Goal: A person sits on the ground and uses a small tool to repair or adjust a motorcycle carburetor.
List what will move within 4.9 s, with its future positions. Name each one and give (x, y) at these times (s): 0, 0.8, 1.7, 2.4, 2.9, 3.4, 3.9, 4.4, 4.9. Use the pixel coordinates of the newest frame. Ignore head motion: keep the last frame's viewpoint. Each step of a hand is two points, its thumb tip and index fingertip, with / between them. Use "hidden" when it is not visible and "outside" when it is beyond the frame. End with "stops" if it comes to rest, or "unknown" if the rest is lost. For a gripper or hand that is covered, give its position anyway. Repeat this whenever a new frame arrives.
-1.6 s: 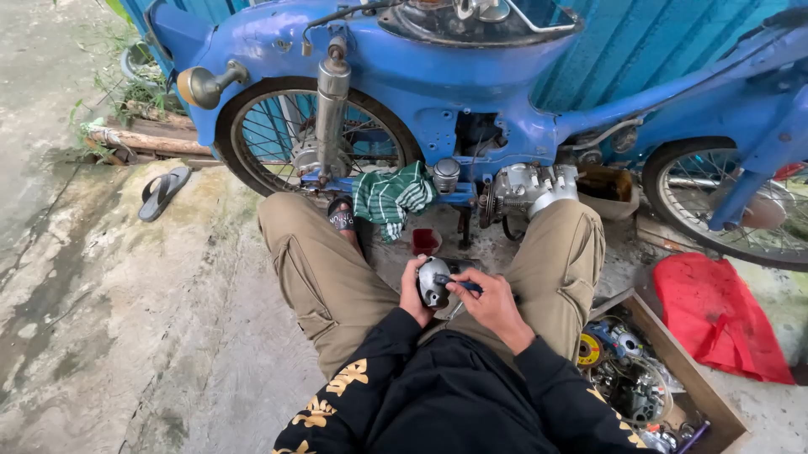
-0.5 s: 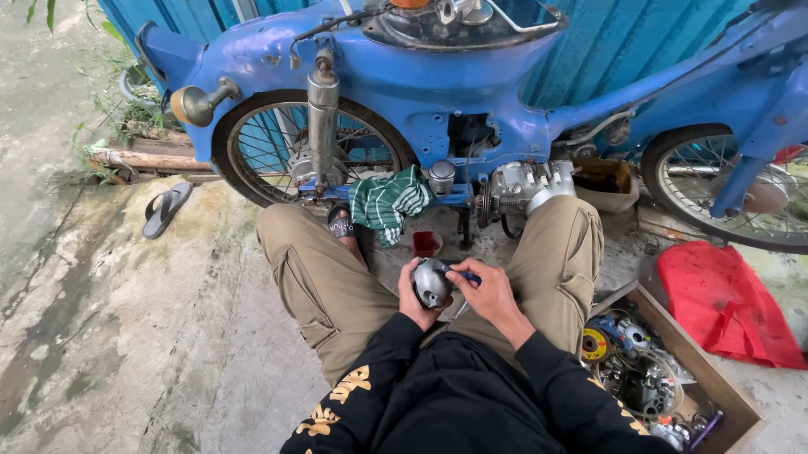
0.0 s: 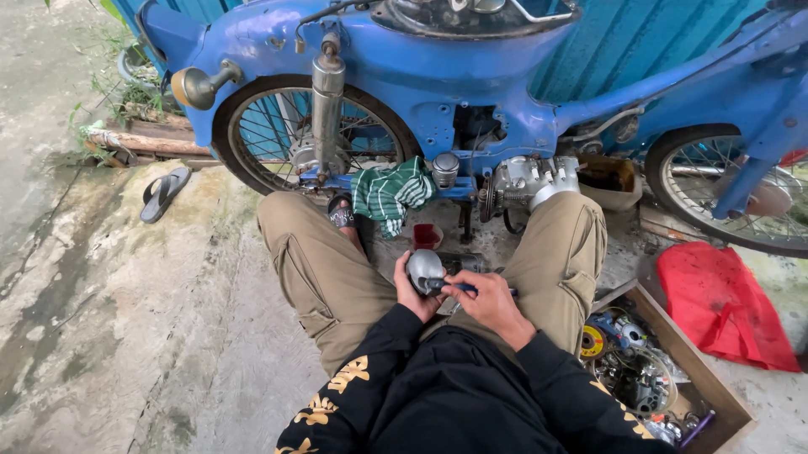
small blue-handled brush tool: (457, 286) (460, 265) (463, 273) (461, 272) (461, 272) (463, 272) (464, 275) (464, 276) (453, 289)
right hand: (446, 290)/(448, 282) (449, 269)/(452, 264) (451, 277)/(453, 271) (447, 275)/(451, 269) (448, 275)/(452, 270) (451, 275)/(452, 271) (451, 279)/(452, 273) (452, 279)/(453, 274) (447, 294)/(450, 287)

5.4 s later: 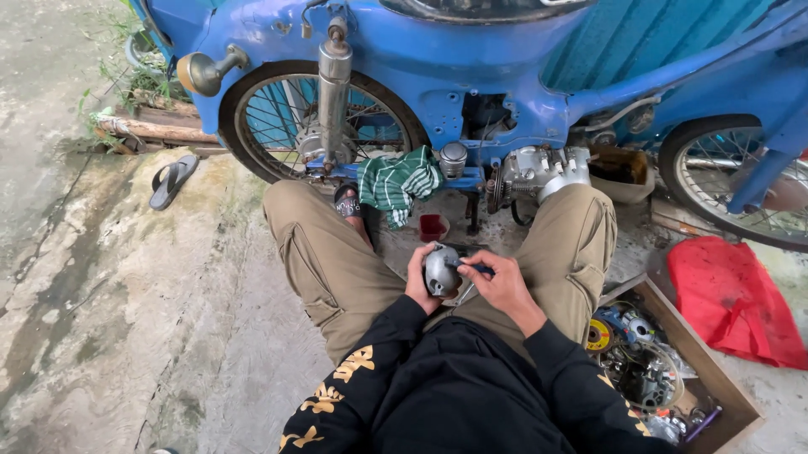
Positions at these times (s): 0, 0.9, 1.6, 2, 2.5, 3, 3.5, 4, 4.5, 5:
small blue-handled brush tool: (471, 265) (473, 248) (464, 248) (464, 248) (463, 245) (467, 251) (469, 239) (462, 247) (467, 243) (471, 242)
left hand: (430, 240)/(442, 252) (439, 244)/(447, 255) (437, 252)/(448, 260) (439, 249)/(451, 257) (436, 248)/(447, 256) (445, 261)/(453, 266) (444, 258)/(444, 262) (464, 281)/(445, 259) (468, 286)/(456, 266) (466, 285)/(458, 269)
right hand: (460, 270)/(461, 264) (463, 249)/(462, 248) (452, 247)/(453, 248) (452, 244)/(453, 246) (455, 241)/(456, 246) (459, 251)/(460, 250) (459, 237)/(458, 240) (447, 253)/(453, 245) (453, 251)/(461, 243) (457, 248)/(463, 240)

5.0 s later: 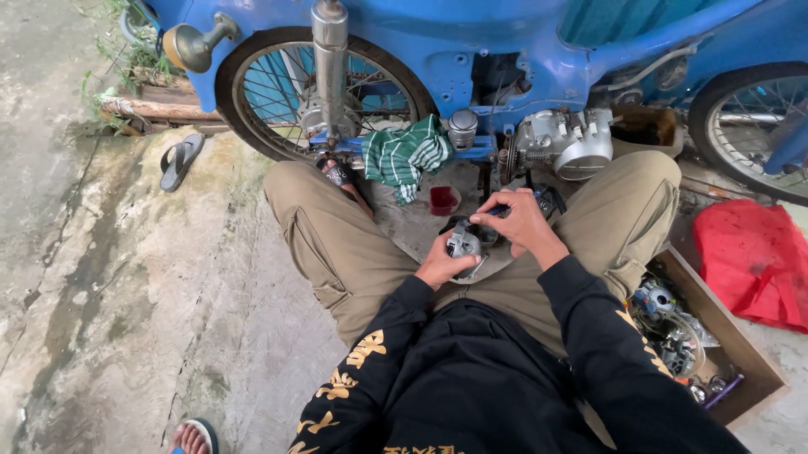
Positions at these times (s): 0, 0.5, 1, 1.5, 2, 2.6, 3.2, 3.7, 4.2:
left hand: (483, 259)/(474, 243) (485, 261)/(465, 239) (485, 261)/(465, 239) (486, 262)/(464, 240) (484, 260)/(468, 238) (487, 245)/(465, 231) stops
right hand: (473, 221)/(479, 213) (481, 220)/(481, 214) (478, 226)/(480, 219) (476, 234)/(478, 226) (474, 236)/(475, 230) (471, 221)/(477, 216) (465, 220)/(469, 213) stops

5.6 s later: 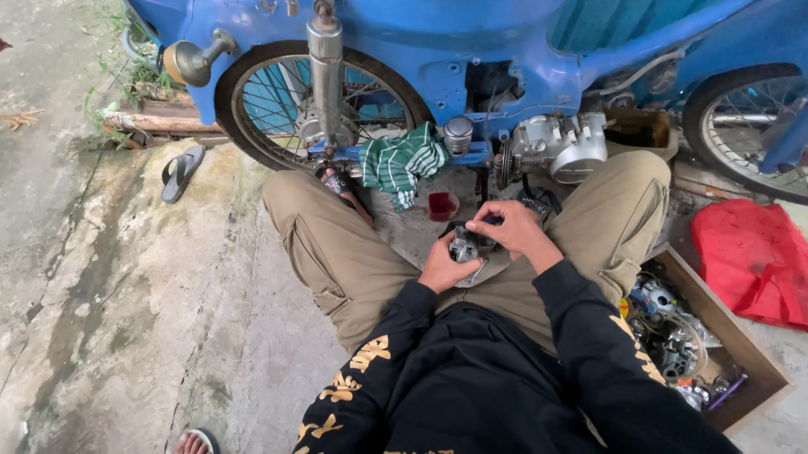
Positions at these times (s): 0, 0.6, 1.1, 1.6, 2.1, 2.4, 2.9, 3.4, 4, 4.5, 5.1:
rounded silver metal engine cover: (463, 247) (468, 248) (467, 249) (465, 247) (461, 244) (458, 244) (458, 244) (461, 242) (452, 242) stops
small blue-handled brush tool: (484, 223) (492, 220) (491, 222) (490, 221) (487, 228) (487, 227) (487, 229) (487, 226) (467, 230) stops
left hand: (482, 261)/(472, 245) (487, 262)/(471, 245) (489, 265)/(471, 247) (483, 261)/(472, 246) (482, 254)/(461, 240) (483, 254)/(461, 240) (481, 253)/(462, 243) (482, 254)/(461, 241) (470, 251)/(444, 242) stops

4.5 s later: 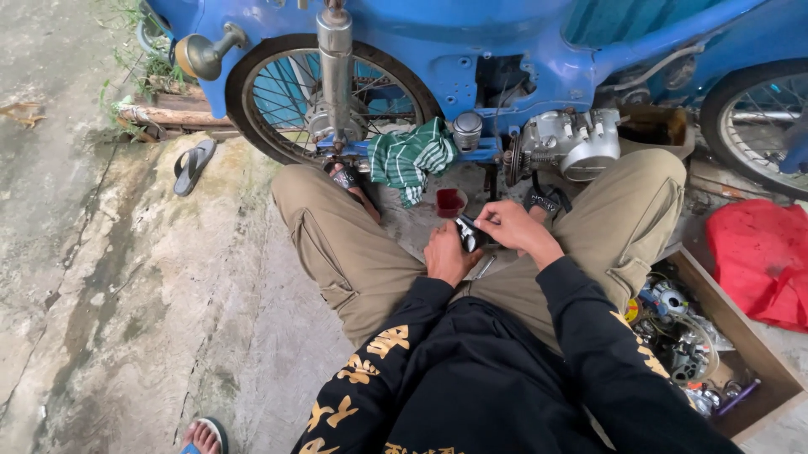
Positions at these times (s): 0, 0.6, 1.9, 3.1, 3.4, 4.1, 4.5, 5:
left hand: (479, 252)/(456, 237) (477, 247)/(453, 236) (480, 247)/(455, 238) (481, 252)/(455, 240) (480, 250)/(455, 237) (487, 253)/(461, 241) (487, 254)/(463, 243) (474, 235)/(447, 227)

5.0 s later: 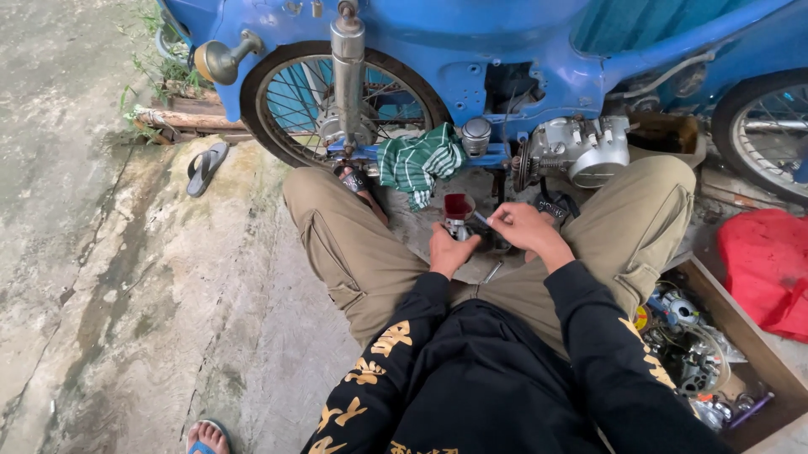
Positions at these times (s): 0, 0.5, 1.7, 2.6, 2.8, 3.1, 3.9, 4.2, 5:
left hand: (475, 236)/(449, 228) (442, 206)/(437, 225) (439, 204)/(451, 221) (451, 205)/(454, 221) (458, 209)/(456, 224) (449, 201)/(454, 217) (440, 203)/(447, 215) (439, 208)/(449, 216) (451, 205)/(459, 213)
right hand: (491, 226)/(492, 224) (484, 217)/(478, 217) (480, 222)/(476, 222) (479, 242)/(478, 235) (480, 233)/(480, 229) (484, 227)/(481, 228) (480, 220)/(479, 214) (477, 226)/(477, 220) (478, 220)/(478, 214)

